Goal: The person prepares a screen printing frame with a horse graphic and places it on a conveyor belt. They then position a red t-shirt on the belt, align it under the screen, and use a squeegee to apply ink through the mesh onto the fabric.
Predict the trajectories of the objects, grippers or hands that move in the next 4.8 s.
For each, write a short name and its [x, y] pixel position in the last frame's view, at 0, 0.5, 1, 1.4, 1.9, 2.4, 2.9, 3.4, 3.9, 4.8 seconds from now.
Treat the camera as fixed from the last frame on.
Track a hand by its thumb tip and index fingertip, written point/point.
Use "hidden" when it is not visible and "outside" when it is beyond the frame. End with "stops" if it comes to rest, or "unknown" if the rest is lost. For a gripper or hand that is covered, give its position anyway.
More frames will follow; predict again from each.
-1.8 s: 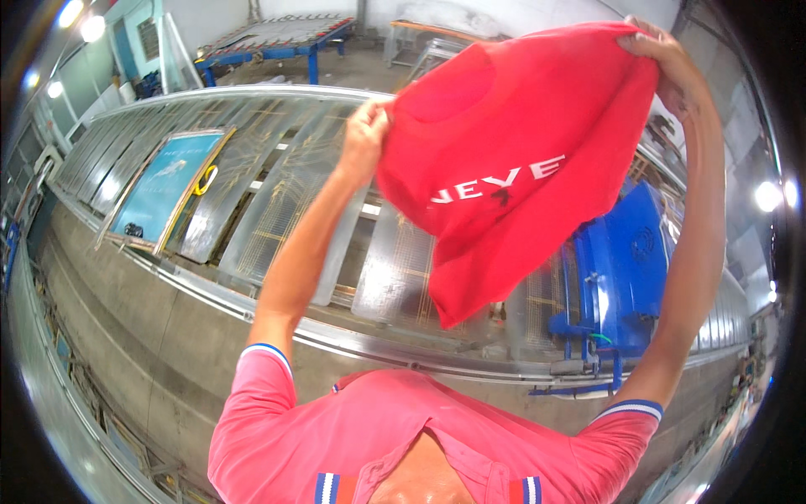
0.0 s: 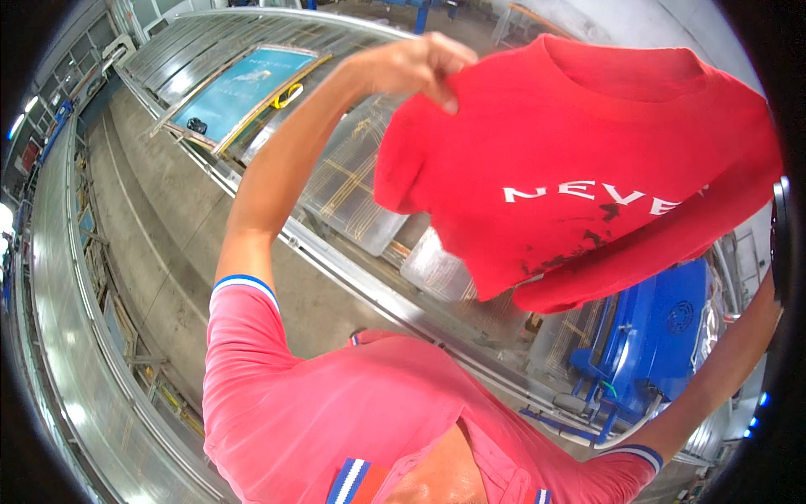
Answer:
red printed t-shirt: [579, 189] [527, 218] [445, 280] [448, 274] [448, 274] [448, 274] [448, 274] [448, 274] [448, 274] [457, 275]
left hand: [459, 111]/[478, 101] [384, 65]/[388, 61] [407, 172]/[408, 164] [373, 177]/[369, 154] [368, 194]/[364, 169] [301, 421]/[291, 423] [328, 369]/[327, 381] [336, 364]/[337, 374] [302, 303]/[304, 308] [334, 289]/[333, 296]

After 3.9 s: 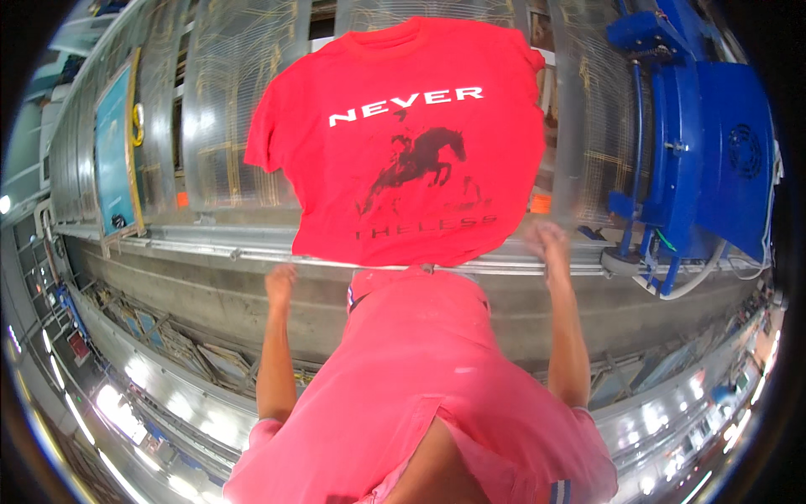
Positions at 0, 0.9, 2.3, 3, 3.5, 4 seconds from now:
red printed t-shirt: [405, 145] [409, 155] [414, 158] stops
left hand: [292, 271]/[299, 271] [295, 261]/[300, 264] [269, 275]/[283, 268] [301, 291]/[322, 280] [326, 259]/[332, 255] [317, 270]/[321, 265]
right hand: [535, 230]/[530, 225] [555, 198]/[546, 193] [517, 303]/[519, 291] [478, 276]/[480, 276] [544, 244]/[545, 242] [560, 227]/[558, 223]

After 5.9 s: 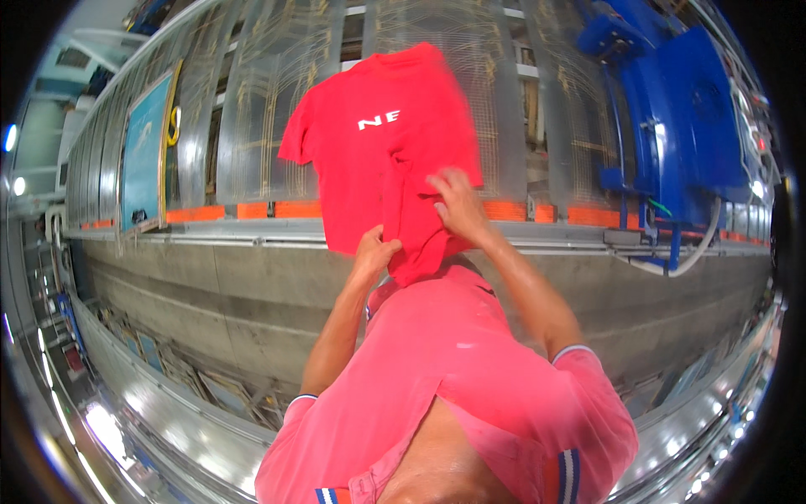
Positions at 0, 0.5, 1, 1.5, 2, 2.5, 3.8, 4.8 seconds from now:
red printed t-shirt: [388, 157] [383, 168] [242, 274] [299, 421] [282, 356] [288, 132] [371, 181] [371, 181]
left hand: [401, 244]/[400, 237] [362, 271]/[357, 263] [107, 397]/[101, 399] [141, 447]/[130, 442] [80, 333]/[71, 319] unknown
right hand: [439, 206]/[432, 183] [488, 60]/[475, 50] [639, 174]/[611, 115] [421, 398]/[419, 380] [615, 384]/[625, 350] unknown

